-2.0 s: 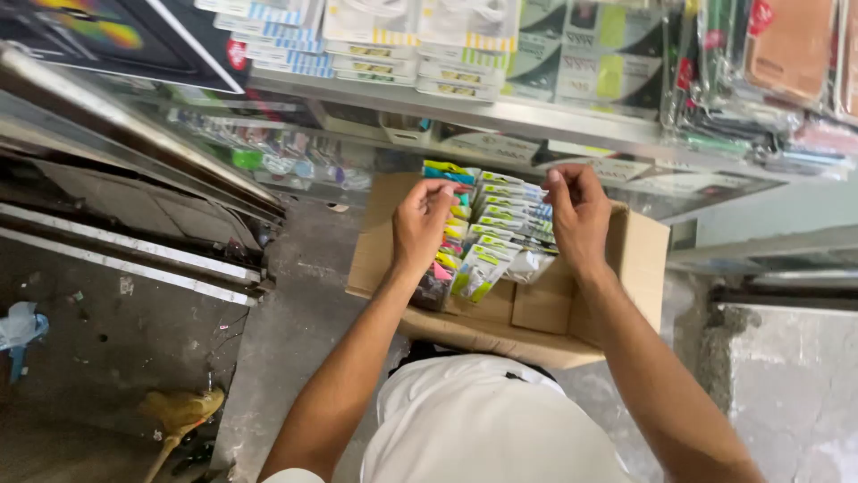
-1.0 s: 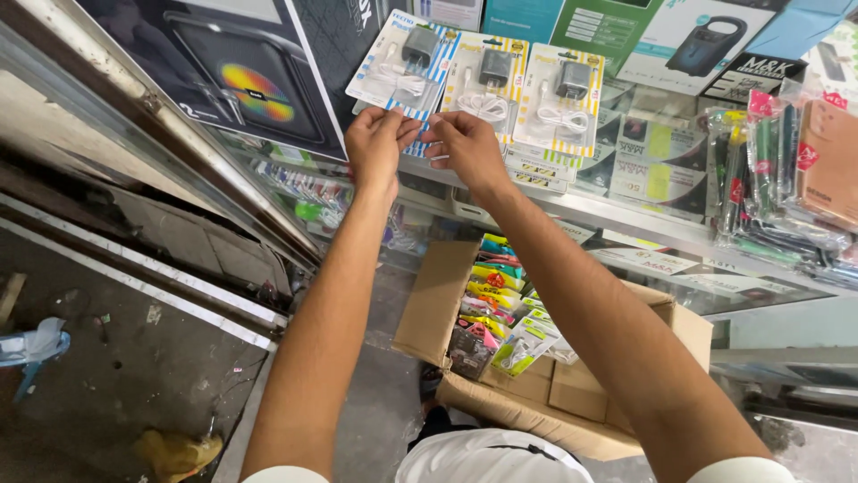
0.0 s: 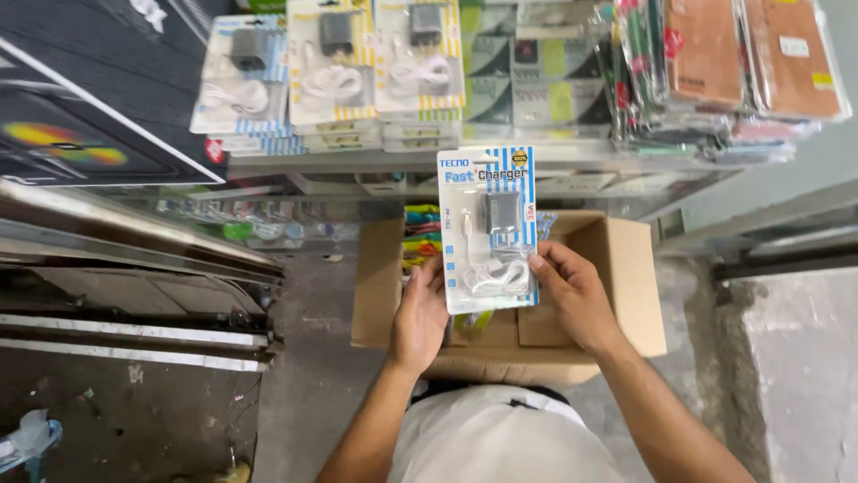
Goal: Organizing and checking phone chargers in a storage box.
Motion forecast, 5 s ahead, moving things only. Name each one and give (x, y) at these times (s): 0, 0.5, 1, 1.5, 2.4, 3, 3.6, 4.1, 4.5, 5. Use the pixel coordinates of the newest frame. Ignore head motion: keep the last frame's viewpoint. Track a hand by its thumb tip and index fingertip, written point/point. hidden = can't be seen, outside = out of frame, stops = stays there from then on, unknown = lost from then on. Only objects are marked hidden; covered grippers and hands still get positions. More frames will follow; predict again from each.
blue-striped Tecno charger backing card: (488, 228) (546, 285) (567, 277) (569, 298) (554, 368) (520, 316) (547, 328) (553, 319) (555, 287) (449, 254)
clear plastic blister tray: (491, 246) (545, 302) (566, 291) (574, 287) (587, 281) (631, 305) (645, 319) (644, 316) (642, 318) (613, 314)
grey USB wall charger: (503, 213) (556, 279) hidden hidden (589, 261) (631, 286) (648, 300) (649, 297) (650, 299) (615, 294)
coiled white USB cable: (493, 272) (544, 328) hidden hidden (576, 303) (617, 329) (632, 343) (634, 341) (633, 344) (604, 340)
left hand: (412, 271)/(452, 249) (500, 290)/(531, 281) (570, 322)/(555, 281) (567, 368)/(578, 307) (524, 421)/(545, 378) (502, 326)/(499, 314) (528, 331)/(520, 319) (534, 329)/(526, 313) (519, 295)/(515, 283) (402, 266)/(383, 251)
right hand: (532, 258)/(516, 260) (583, 319)/(571, 315) (585, 293)/(570, 274) (584, 296)/(553, 285) (604, 268)/(576, 265) (657, 290)/(621, 279) (673, 306)/(638, 288) (676, 303)/(640, 285) (675, 304)/(639, 285) (637, 299)/(607, 284)

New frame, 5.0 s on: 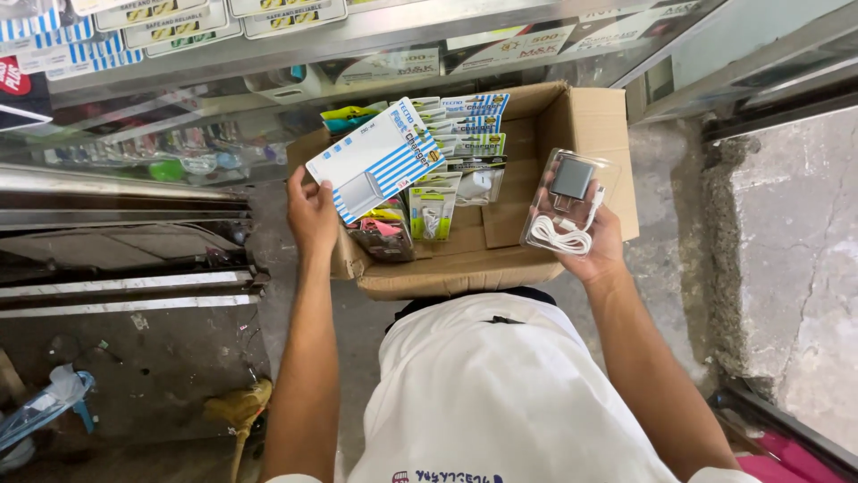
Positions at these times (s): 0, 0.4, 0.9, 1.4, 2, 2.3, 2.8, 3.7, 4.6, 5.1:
clear plastic blister tray: (570, 203) (535, 209) (503, 225) (509, 232) (527, 213) (513, 218) (497, 226) (467, 225) stops
grey USB wall charger: (571, 178) (538, 183) (494, 202) (493, 212) (440, 217) (434, 224) (445, 227) (475, 209) (466, 199) (468, 205)
coiled white USB cable: (560, 235) (536, 238) (508, 254) (511, 259) (517, 234) (500, 233) (481, 229) hidden (466, 239) (466, 239)
left hand: (327, 183)/(302, 168) (327, 191)/(295, 171) (496, 230)/(491, 187) (496, 228)/(487, 193) (451, 235)/(426, 204) (443, 242)/(418, 211) (455, 247)/(435, 205) (471, 232)/(459, 202) (463, 216)/(451, 182) (466, 234)/(453, 184)
right hand: (597, 180)/(562, 167) (562, 183)/(527, 173) (521, 196)/(486, 207) (530, 201)/(499, 207) (555, 197)/(539, 196) (538, 217)/(530, 215) (529, 216)/(535, 203) (489, 223)/(477, 206) (479, 225)/(478, 191) (477, 231)/(480, 177)

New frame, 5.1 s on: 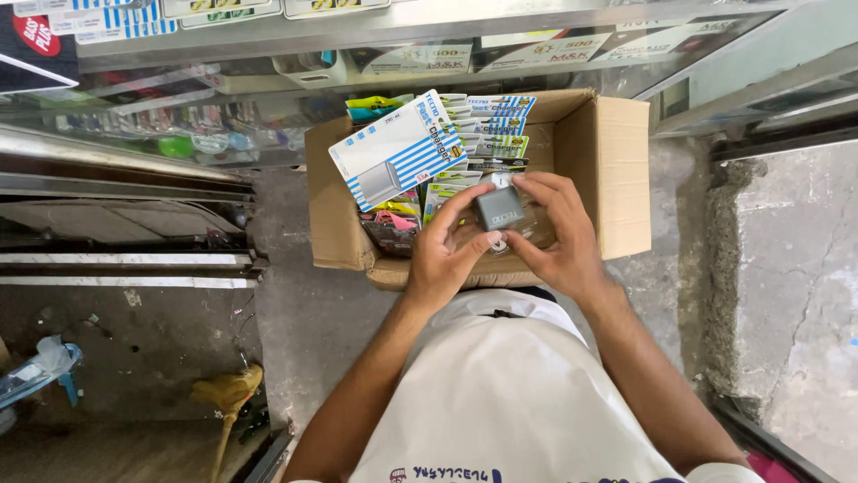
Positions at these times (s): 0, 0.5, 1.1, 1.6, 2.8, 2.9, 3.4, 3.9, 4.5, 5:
grey USB wall charger: (500, 208) (504, 208) (476, 206) (504, 213) (504, 211) (504, 211) (510, 207) (507, 206) (505, 209) (509, 214)
left hand: (496, 236)/(486, 186) (492, 232)/(476, 178) (455, 198)/(477, 176) (502, 236)/(492, 187) stops
right hand: (505, 234)/(516, 180) (505, 232)/(520, 184) (498, 241)/(509, 204) (512, 239)/(514, 189) (517, 237)/(521, 185) (518, 236)/(520, 186) (516, 229)/(520, 182) (521, 221)/(518, 186) (518, 224)/(514, 183) (520, 229)/(514, 190)

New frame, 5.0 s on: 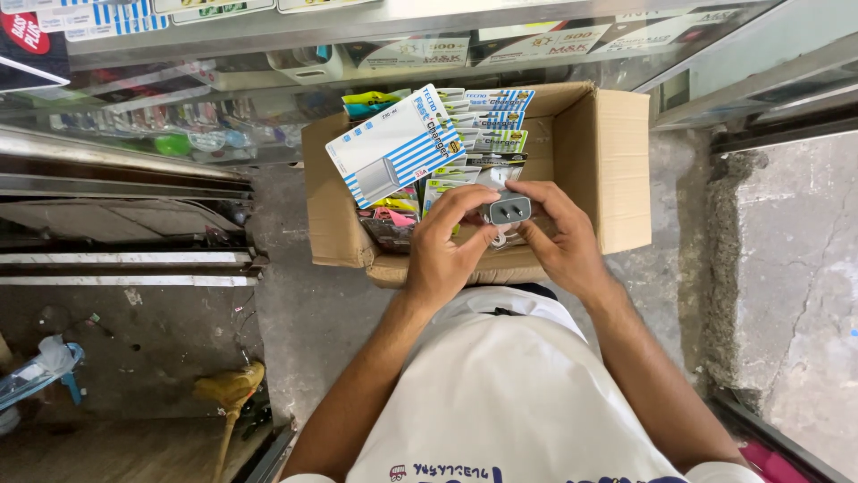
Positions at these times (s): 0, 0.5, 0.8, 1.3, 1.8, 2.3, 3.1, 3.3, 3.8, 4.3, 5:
left hand: (500, 227)/(494, 193) (501, 222)/(490, 188) (505, 227)/(487, 180) (474, 217)/(498, 191) (471, 215)/(498, 189) (505, 237)/(490, 185) (493, 228)/(482, 194) (494, 230)/(468, 198) (496, 230)/(470, 177) (494, 231)/(474, 180) (504, 230)/(484, 193)
right hand: (520, 225)/(513, 186) (514, 222)/(515, 192) (522, 222)/(524, 186) (507, 230)/(521, 192) (507, 236)/(508, 200) (506, 235)/(513, 192) (502, 242)/(514, 181) (511, 232)/(519, 184) stops

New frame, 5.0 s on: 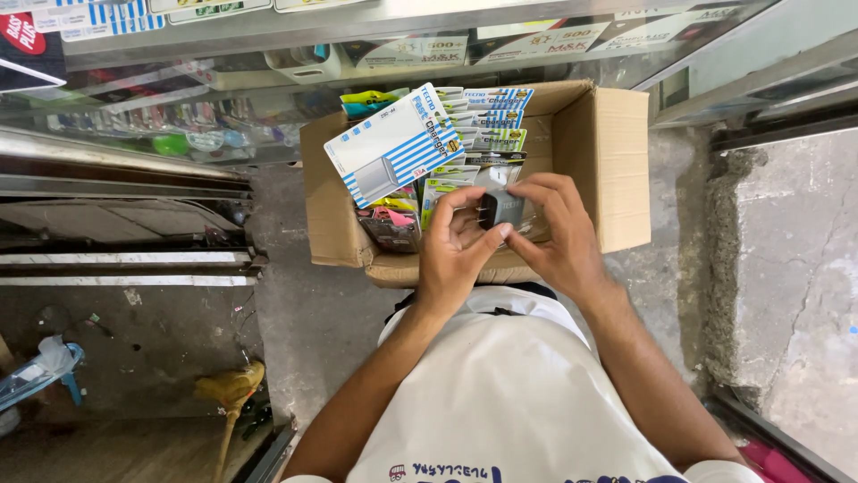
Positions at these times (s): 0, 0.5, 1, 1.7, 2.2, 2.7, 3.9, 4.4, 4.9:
grey USB wall charger: (503, 209) (499, 214) (501, 218) (503, 215) (514, 206) (505, 201) (515, 213) (517, 219) (525, 220)
left hand: (503, 230)/(483, 192) (517, 234)/(483, 190) (523, 234)/(483, 197) (523, 230)/(484, 201) (507, 231)/(495, 190) (495, 222)/(489, 188) (510, 233)/(499, 190) (514, 236)/(513, 205) (518, 240)/(506, 210)
right hand: (507, 233)/(516, 188) (509, 239)/(507, 186) (516, 235)/(511, 197) (522, 231)/(508, 193) (519, 225)/(527, 192) (513, 223)/(517, 191) (536, 220)/(509, 189) (542, 220)/(499, 202) (553, 209)/(511, 195)

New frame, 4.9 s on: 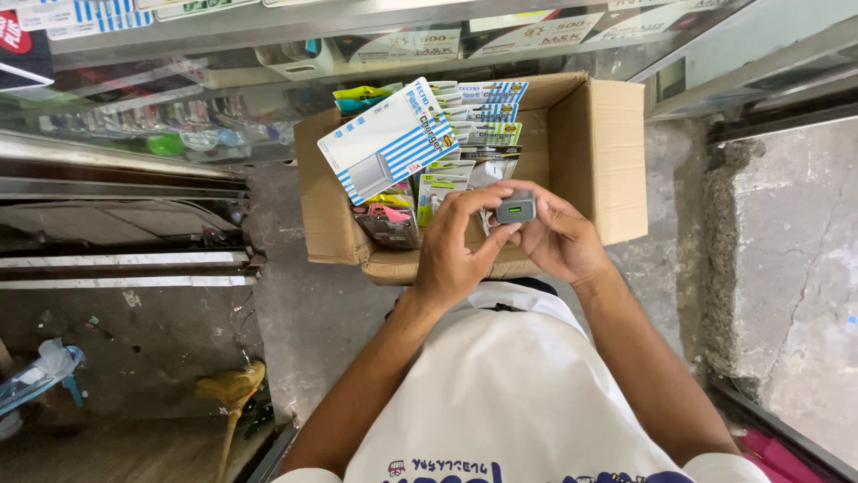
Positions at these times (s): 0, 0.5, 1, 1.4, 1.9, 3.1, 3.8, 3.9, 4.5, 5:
grey USB wall charger: (516, 208) (552, 199) (532, 204) (524, 213) (520, 216) hidden hidden hidden hidden hidden
coiled white USB cable: hidden (489, 218) (488, 215) (488, 218) (489, 220) (477, 209) (486, 185) (484, 186) (485, 207) (484, 207)
left hand: (509, 229)/(496, 198) (494, 231)/(493, 227) (493, 232)/(487, 226) (490, 234)/(483, 229) (505, 225)/(488, 235) (466, 223)/(466, 225) (483, 222)/(462, 171) (486, 220)/(467, 164) (488, 214)/(486, 196) (489, 213)/(485, 200)
right hand: (544, 197)/(502, 184) (572, 210)/(564, 181) (531, 219)/(545, 192) (525, 226)/(536, 202) (518, 227)/(534, 196) (556, 178)/(536, 178) (521, 203)/(516, 188) (521, 204)/(518, 187) (533, 186)/(523, 172) (525, 194)/(514, 176)

